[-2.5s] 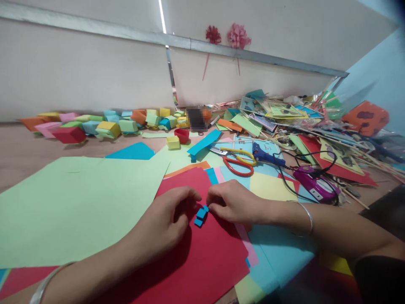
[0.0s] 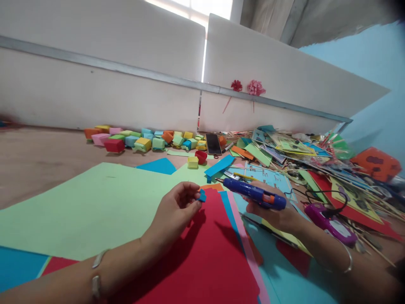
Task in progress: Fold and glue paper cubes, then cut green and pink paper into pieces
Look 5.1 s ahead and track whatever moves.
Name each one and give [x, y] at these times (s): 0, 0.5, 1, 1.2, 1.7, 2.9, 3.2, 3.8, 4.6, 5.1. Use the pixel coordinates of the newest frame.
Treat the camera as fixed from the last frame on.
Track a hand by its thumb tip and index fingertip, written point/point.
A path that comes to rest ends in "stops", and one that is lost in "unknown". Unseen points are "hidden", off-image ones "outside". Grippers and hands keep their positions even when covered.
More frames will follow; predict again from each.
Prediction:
blue hot glue gun: [256, 194] [246, 209] [246, 210] [245, 213] [249, 210] [276, 192] [280, 189] stops
small folded blue paper piece: [202, 196] [205, 197] [204, 198] [205, 198] [207, 198] [195, 195] [196, 191] [198, 195] [201, 192] [198, 196]
yellow paper cube: [193, 162] [193, 162] [193, 162] [193, 162] [193, 162] [194, 151] [213, 186] [210, 195] stops
left hand: [205, 200]/[198, 193] [207, 202]/[198, 185] [207, 202]/[199, 186] [207, 202]/[200, 187] [208, 203]/[200, 188] [197, 201]/[191, 192] [198, 197]/[191, 191] [197, 200]/[196, 196] [198, 201]/[198, 198] [201, 200]/[197, 196]
right hand: [243, 206]/[254, 207] [236, 217]/[245, 220] [240, 215]/[247, 221] [240, 217]/[247, 222] [248, 210]/[256, 215] [195, 159]/[194, 162] [216, 192]/[211, 192] [214, 203]/[208, 205] [211, 206]/[206, 202] [210, 208]/[208, 202]

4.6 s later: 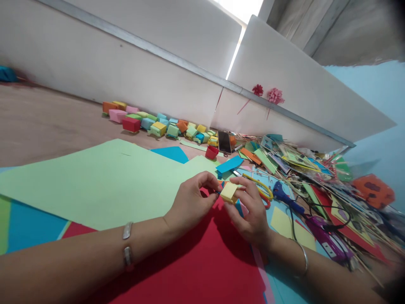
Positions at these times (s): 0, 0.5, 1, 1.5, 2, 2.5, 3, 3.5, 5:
small folded blue paper piece: [221, 186] [218, 188] [213, 192] [213, 194] [212, 195] [212, 194] [213, 198] [211, 196] hidden
yellow paper cube: [230, 193] [231, 191] [228, 194] [228, 196] [228, 197] [228, 197] [227, 198] stops
left hand: [217, 194]/[217, 191] [221, 193]/[216, 189] [219, 197]/[218, 188] [218, 199]/[216, 189] [211, 203]/[217, 189] [215, 203]/[219, 190] [219, 200]/[218, 185] [219, 200]/[218, 188] [221, 203]/[220, 198]
right hand: [229, 201]/[224, 196] [226, 202]/[226, 196] [232, 199]/[222, 197] [230, 197]/[222, 200] [229, 199]/[220, 202] [232, 201]/[220, 202] [229, 202]/[219, 202] [230, 200]/[220, 200] [230, 206]/[219, 206]

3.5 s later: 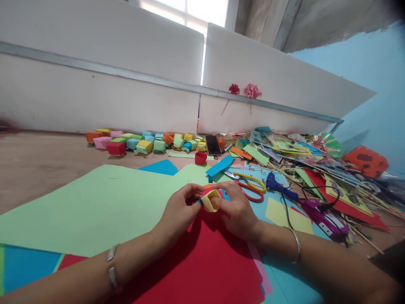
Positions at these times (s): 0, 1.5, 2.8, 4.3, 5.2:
small folded blue paper piece: [199, 201] hidden [202, 213] stops
yellow paper cube: [211, 200] [211, 203] [213, 221] stops
left hand: [205, 204]/[205, 193] [208, 206]/[208, 202] [196, 208]/[202, 195] [190, 212]/[202, 191] [194, 205]/[202, 191]
right hand: [218, 201]/[209, 203] [219, 207]/[208, 209] [231, 210]/[212, 190] [225, 205]/[214, 196] [209, 177]/[208, 182]

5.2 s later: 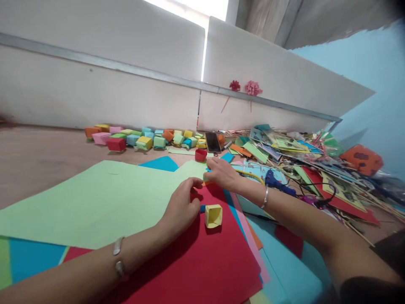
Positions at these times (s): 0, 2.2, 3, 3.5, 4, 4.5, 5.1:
blue hot glue gun: [277, 183] [308, 136] [249, 179] [245, 185] [243, 188] [242, 189] [272, 159]
left hand: [195, 200]/[202, 187] [206, 186]/[205, 186] [202, 180]/[200, 184] [204, 184]/[202, 186] stops
right hand: [209, 173]/[208, 178] [298, 148]/[300, 146] [234, 190]/[240, 187] [236, 192]/[248, 191] [237, 191]/[248, 194] [239, 190]/[248, 198] [268, 166]/[274, 166]

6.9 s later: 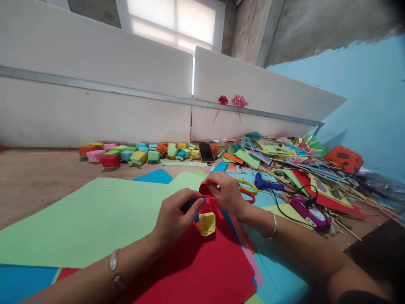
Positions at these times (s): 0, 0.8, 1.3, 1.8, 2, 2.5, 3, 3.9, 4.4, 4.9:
small folded blue paper piece: [204, 199] hidden hidden hidden hidden hidden hidden hidden hidden [197, 193]
red paper cube: [208, 188] [197, 196] [193, 199] [194, 204] [195, 205] [199, 207] [200, 209] [196, 208] [195, 208] [202, 192]
left hand: [200, 198]/[200, 201] [192, 191]/[190, 201] [188, 191]/[185, 203] [188, 188]/[190, 197] [190, 188]/[196, 186] [192, 192]/[203, 182] [192, 194]/[207, 186] [196, 198]/[203, 189] [196, 197]/[203, 187] [199, 196]/[197, 177]
right hand: [210, 187]/[205, 186] [196, 209]/[196, 192] [197, 211]/[196, 191] [201, 211]/[197, 189] [204, 211]/[197, 188] [207, 211]/[196, 192] [209, 212]/[198, 192] [197, 202]/[197, 199] [196, 198]/[197, 203] [205, 180]/[205, 188]

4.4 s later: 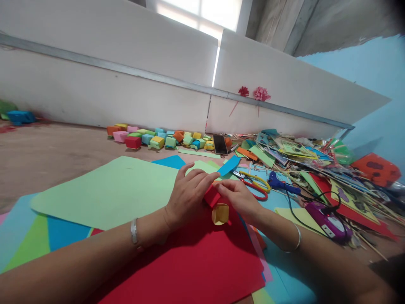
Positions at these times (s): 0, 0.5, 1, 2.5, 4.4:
small folded blue paper piece: hidden [212, 182] [213, 184] [202, 171] [201, 172]
red paper cube: [212, 196] [218, 181] [220, 187] [207, 183] [206, 183]
left hand: [211, 186]/[219, 177] [214, 186]/[214, 167] [211, 182]/[214, 184] [208, 173]/[204, 178] [204, 172]/[201, 177]
right hand: [212, 186]/[211, 192] [221, 171]/[219, 178] [214, 177]/[214, 185] unknown

